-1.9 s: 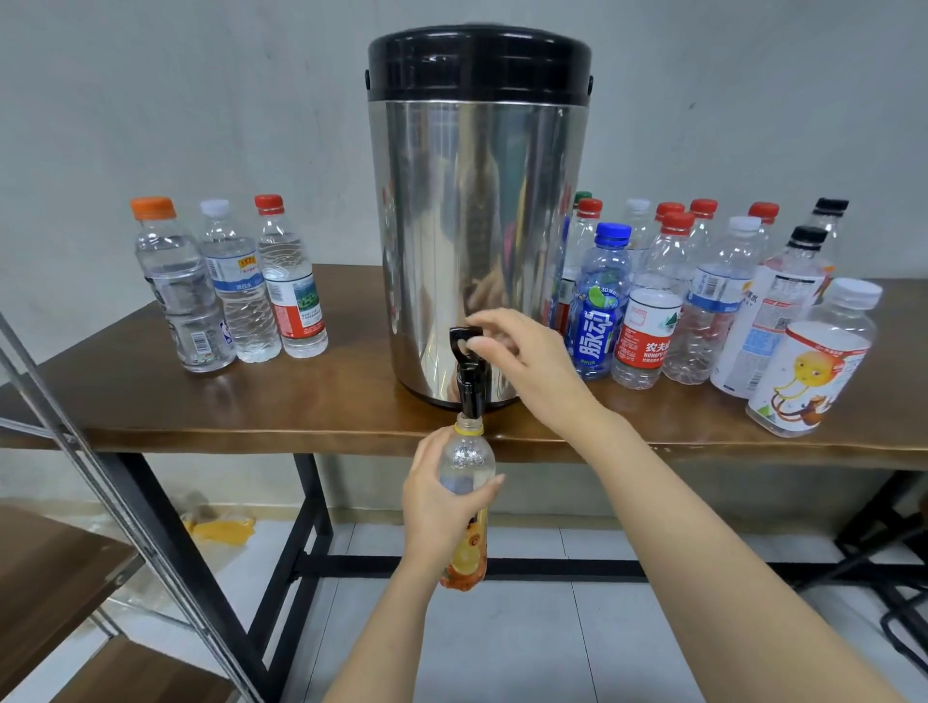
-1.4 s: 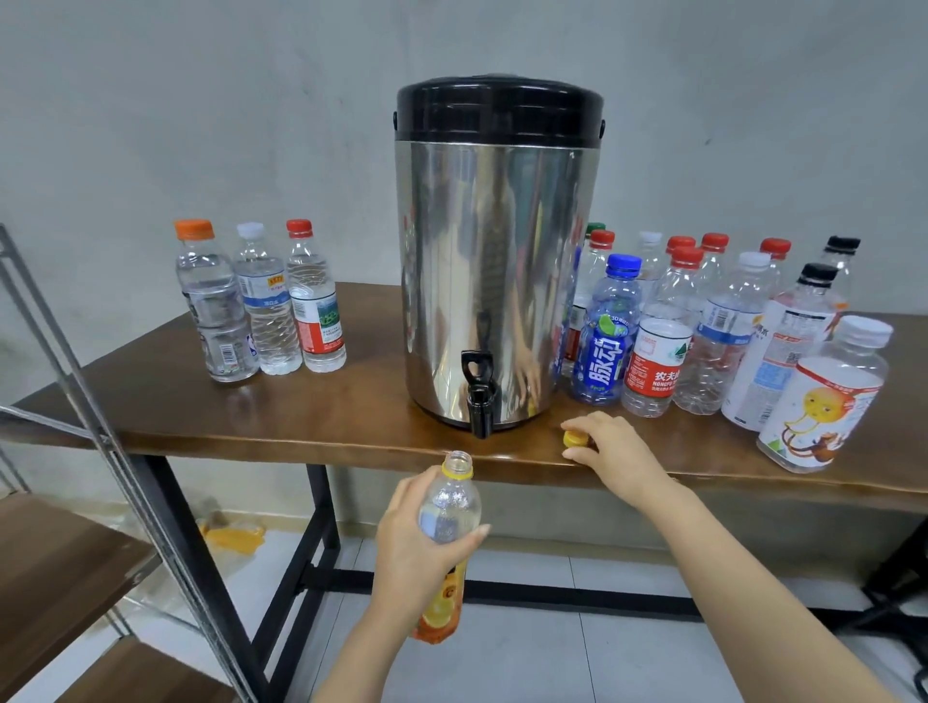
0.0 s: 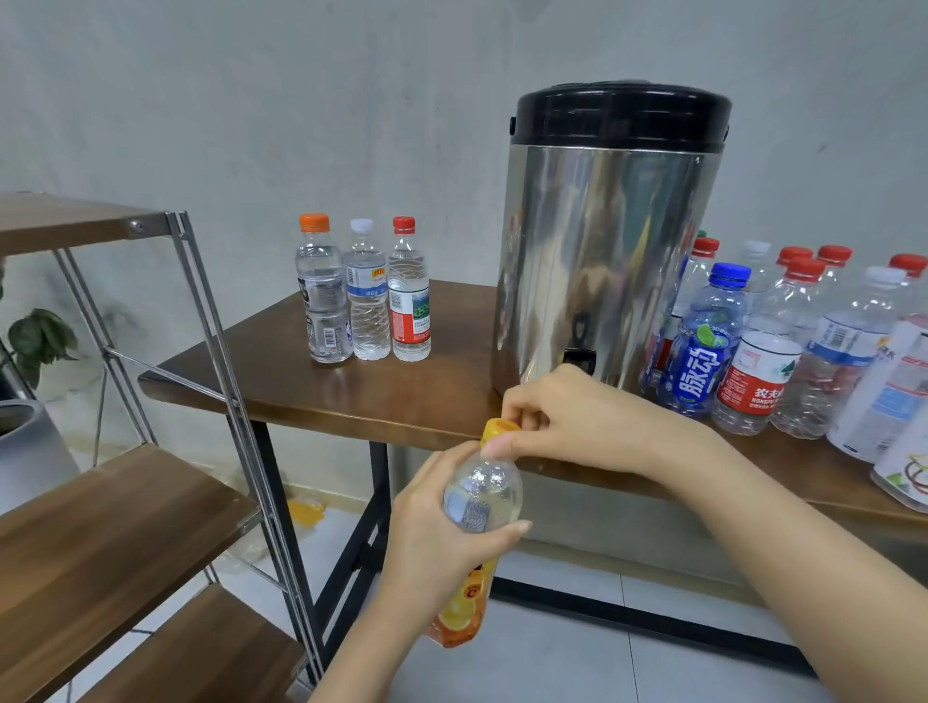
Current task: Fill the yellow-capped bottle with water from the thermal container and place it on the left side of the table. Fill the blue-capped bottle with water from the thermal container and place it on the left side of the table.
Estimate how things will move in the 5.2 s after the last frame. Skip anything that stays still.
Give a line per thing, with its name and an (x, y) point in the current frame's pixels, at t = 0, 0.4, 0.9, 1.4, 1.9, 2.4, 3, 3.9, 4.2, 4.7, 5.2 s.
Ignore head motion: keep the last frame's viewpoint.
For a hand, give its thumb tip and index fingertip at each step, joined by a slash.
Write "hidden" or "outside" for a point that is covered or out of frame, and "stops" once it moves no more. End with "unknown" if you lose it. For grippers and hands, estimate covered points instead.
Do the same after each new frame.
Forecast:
yellow-labelled juice bottle: (473, 539) (469, 536) (452, 525) (438, 355) (452, 313) (446, 304) stops
yellow bottle cap: (500, 431) (494, 431) (481, 432) (445, 274) (455, 250) (448, 241) stops
blue-labelled drink bottle: (703, 346) (703, 346) (703, 346) (703, 346) (703, 346) (703, 346) (703, 346) (706, 352) (706, 383) (626, 486) (560, 526)
blue bottle cap: (729, 275) (729, 275) (729, 275) (729, 275) (729, 275) (729, 275) (729, 275) (732, 289) (749, 309) (662, 434) (611, 458)
left hand: (531, 529)/(492, 446) (524, 522)/(489, 440) (512, 508)/(475, 431) (467, 326)/(421, 275) (397, 340)/(389, 327) (393, 348)/(396, 339) (697, 400)/(703, 384) (705, 423)/(700, 412) (763, 425)/(677, 346) (694, 526)/(637, 439) (617, 538)/(591, 465)
right hand: (477, 454)/(500, 439) (483, 440)/(470, 414) (449, 424)/(472, 416) (404, 408)/(440, 360) (427, 346)/(465, 316) (428, 362)/(456, 318) (722, 377)/(737, 345) (719, 300)/(734, 272) (728, 321)/(741, 287) (632, 425)/(689, 443) (582, 460)/(592, 453)

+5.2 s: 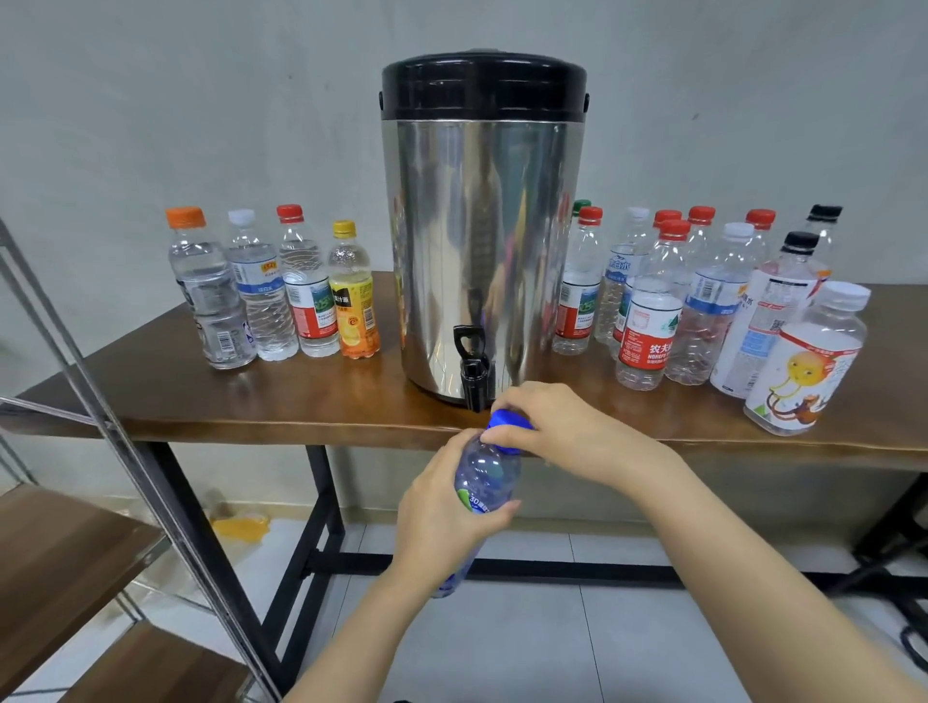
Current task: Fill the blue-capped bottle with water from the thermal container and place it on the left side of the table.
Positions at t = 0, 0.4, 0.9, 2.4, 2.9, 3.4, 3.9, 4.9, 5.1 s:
blue-labelled drink bottle: (476, 500) (464, 535) (476, 496) stops
blue bottle cap: (508, 428) (560, 397) (564, 403) hidden (565, 403) stops
black dispenser tap lever: (470, 342) (470, 342) (470, 342) (487, 372) stops
left hand: (519, 503)/(491, 437) (506, 500)/(462, 455) (511, 469)/(465, 417) (509, 464)/(473, 416) stops
right hand: (478, 433)/(491, 425) (542, 407)/(544, 385) (549, 409)/(553, 385) (475, 382)/(486, 383) (499, 372)/(489, 376) stops

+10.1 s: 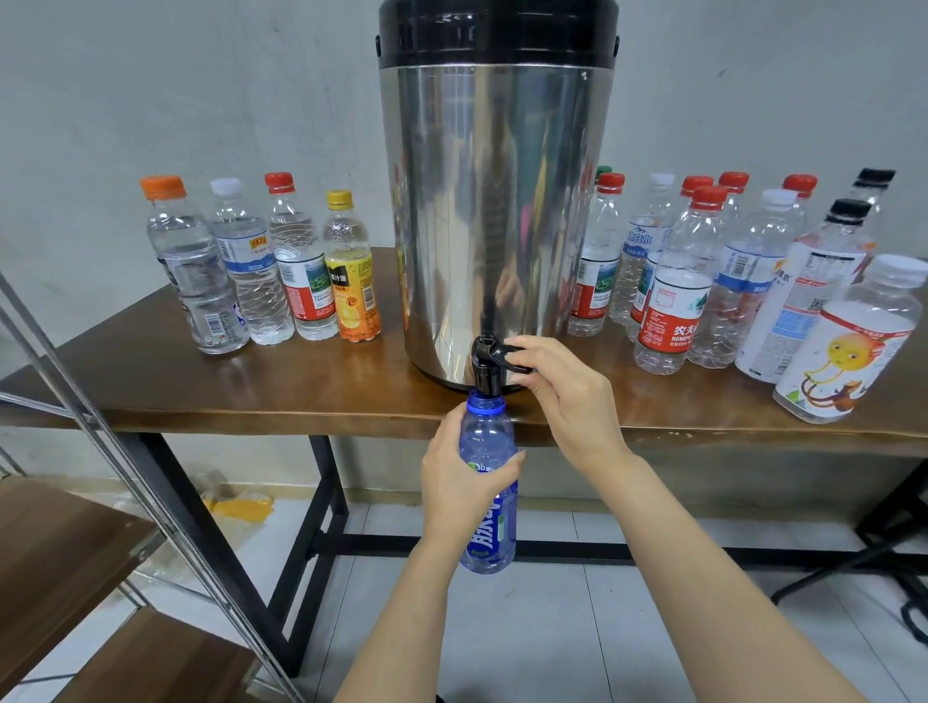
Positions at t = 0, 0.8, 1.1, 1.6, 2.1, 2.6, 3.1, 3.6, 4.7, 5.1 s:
blue-labelled drink bottle: (489, 487) (487, 487) (487, 488) (485, 488) (467, 518) (396, 511) (366, 510) (346, 502) (203, 300) (201, 297)
blue bottle cap: (587, 391) (587, 391) (587, 391) (587, 391) (546, 399) (395, 418) (343, 426) (324, 414) (155, 218) (156, 214)
black dispenser tap lever: (506, 357) (504, 355) (481, 327) stops
left hand: (524, 455)/(481, 406) (525, 455)/(486, 409) (523, 457)/(488, 410) (525, 459)/(487, 411) (507, 495)/(469, 435) (448, 494)/(389, 416) (416, 495)/(364, 425) (396, 482)/(343, 416) (256, 333)/(148, 305) (251, 337)/(159, 318)
right hand: (531, 367)/(515, 353) (527, 365)/(509, 356) (460, 312)/(465, 320) (560, 374)/(568, 353) (537, 406)/(524, 378) (411, 410)/(374, 395) (362, 416)/(347, 389) (346, 420)/(325, 384) (314, 371)/(319, 355) (322, 377)/(325, 358)

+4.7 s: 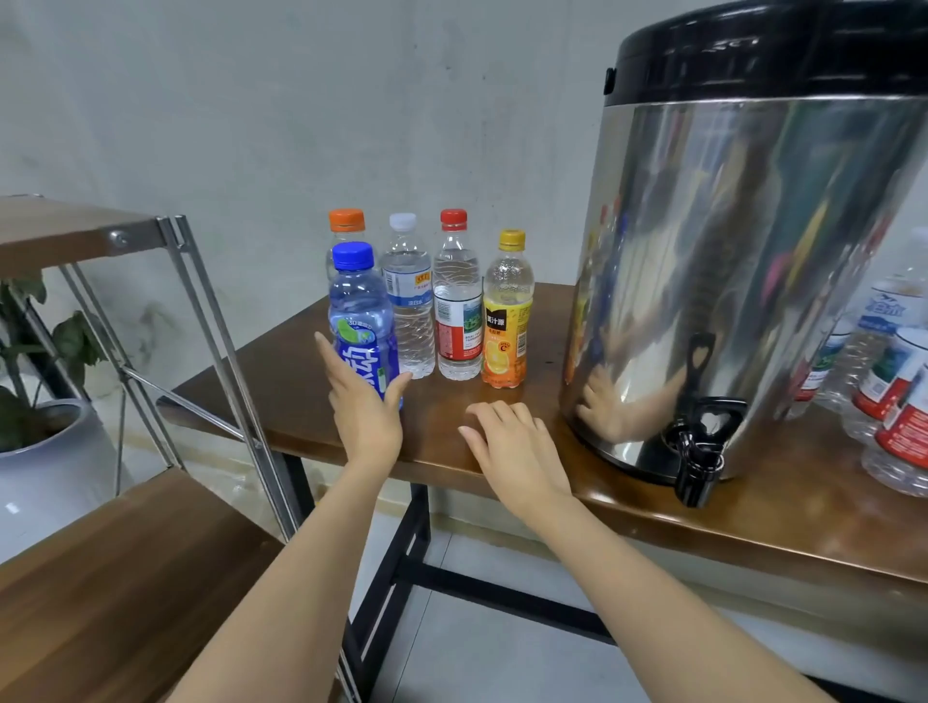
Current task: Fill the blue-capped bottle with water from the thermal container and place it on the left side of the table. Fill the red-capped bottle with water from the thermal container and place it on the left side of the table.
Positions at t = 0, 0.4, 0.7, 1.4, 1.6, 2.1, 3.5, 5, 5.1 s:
red-labelled water bottle: (909, 428) (909, 428) (909, 428) (909, 428) (909, 428) outside (752, 654) (657, 605) (665, 607)
red bottle cap: outside outside outside outside outside outside (913, 575) (825, 519) (823, 519)
left hand: (408, 371)/(319, 334) (403, 374)/(324, 346) (472, 446)/(448, 420) (871, 481)/(849, 438) (882, 488)/(844, 447) (873, 480)/(840, 438) (865, 677)/(800, 558) (722, 586)/(669, 503) (727, 585)/(685, 512)
right hand: (465, 422)/(468, 402) (474, 431)/(475, 407) (545, 492)/(535, 466) (927, 477)/outside outside outside (859, 512)/(874, 555) (784, 513)/(782, 480) (784, 511)/(779, 479)

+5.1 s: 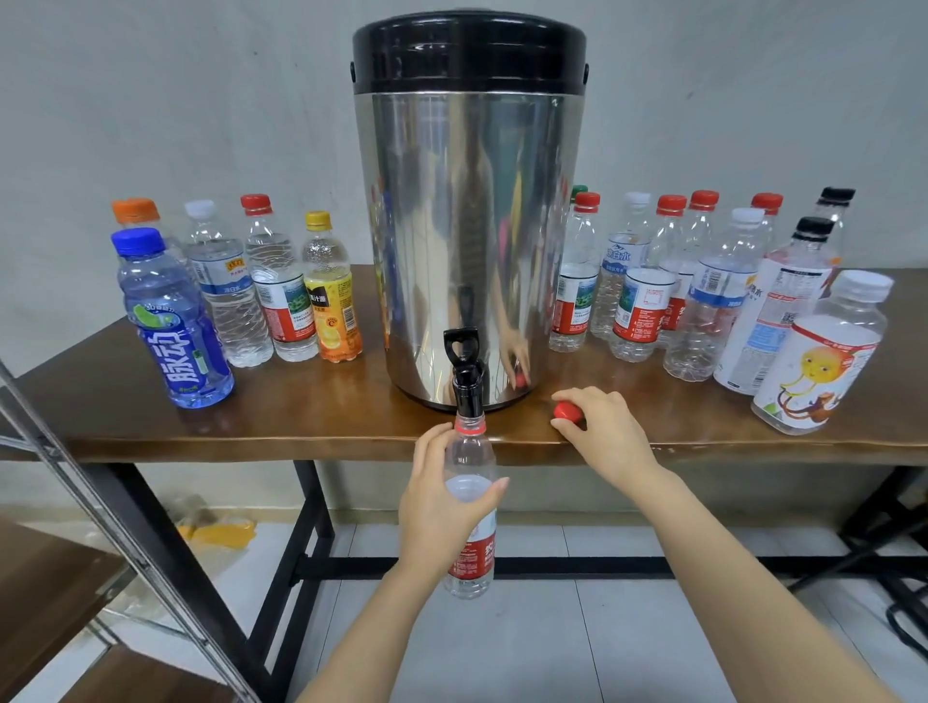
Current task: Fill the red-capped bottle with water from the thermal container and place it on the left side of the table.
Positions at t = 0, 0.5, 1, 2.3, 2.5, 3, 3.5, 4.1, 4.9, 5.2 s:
black dispenser tap lever: (461, 345) (460, 346) (461, 357) (478, 370) stops
right hand: (553, 417)/(552, 394) (465, 329)/(460, 317) (448, 357)/(456, 356) (493, 380)/(479, 378) stops

